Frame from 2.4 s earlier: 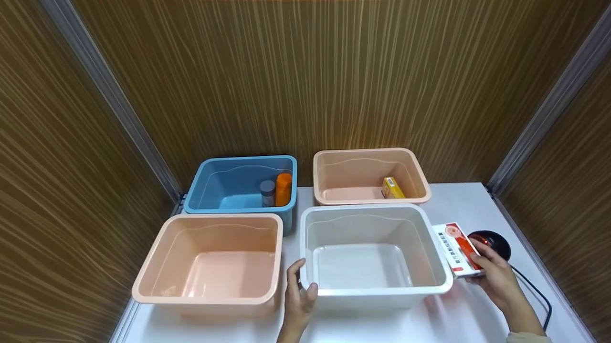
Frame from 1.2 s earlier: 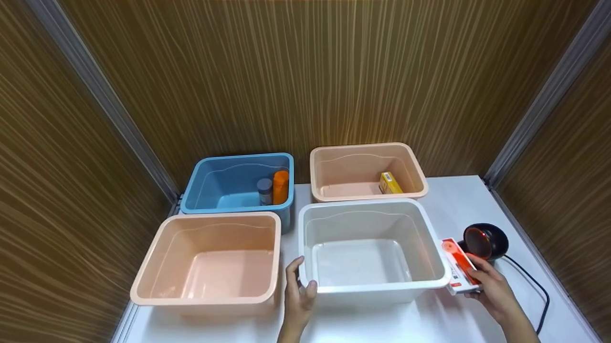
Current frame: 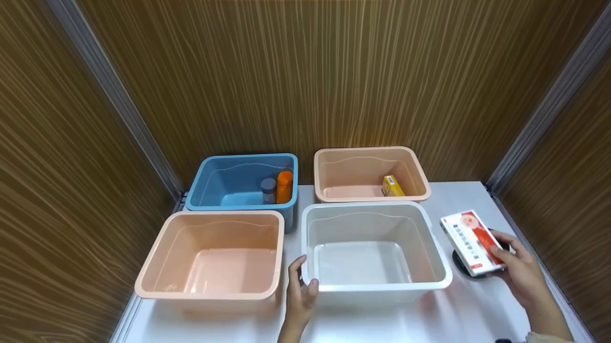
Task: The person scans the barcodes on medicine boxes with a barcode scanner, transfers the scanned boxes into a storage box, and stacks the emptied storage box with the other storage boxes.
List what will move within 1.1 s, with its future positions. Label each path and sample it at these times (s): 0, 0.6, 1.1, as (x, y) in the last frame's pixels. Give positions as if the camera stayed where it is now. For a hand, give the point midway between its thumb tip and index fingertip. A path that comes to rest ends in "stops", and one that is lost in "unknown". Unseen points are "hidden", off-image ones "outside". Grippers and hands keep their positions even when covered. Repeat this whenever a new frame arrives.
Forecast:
white and red medicine box: (472, 242) (453, 188) (420, 161)
right hand: (493, 235) (469, 184) (434, 155)

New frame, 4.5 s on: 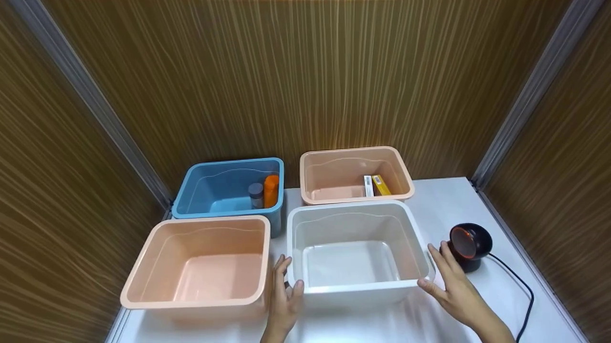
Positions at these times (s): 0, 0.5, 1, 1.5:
left hand: (301, 264) (312, 261) (312, 268) (307, 274)
right hand: (428, 260) (419, 265) (415, 264) (417, 271)

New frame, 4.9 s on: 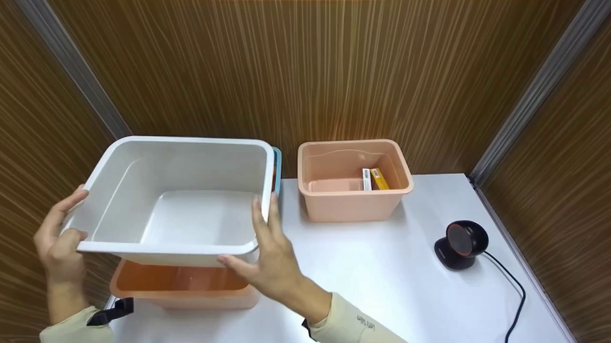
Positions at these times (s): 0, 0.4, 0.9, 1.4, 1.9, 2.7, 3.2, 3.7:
white plastic storage box: (178, 198) (168, 211) (176, 223) (184, 232) (188, 238) (193, 246) stops
left hand: (89, 213) (83, 226) (99, 234) (110, 243) (115, 253) (123, 260) (119, 261) (242, 252)
right hand: (243, 225) (234, 237) (231, 245) (232, 250) (232, 263) (238, 272) (256, 269) (312, 261)

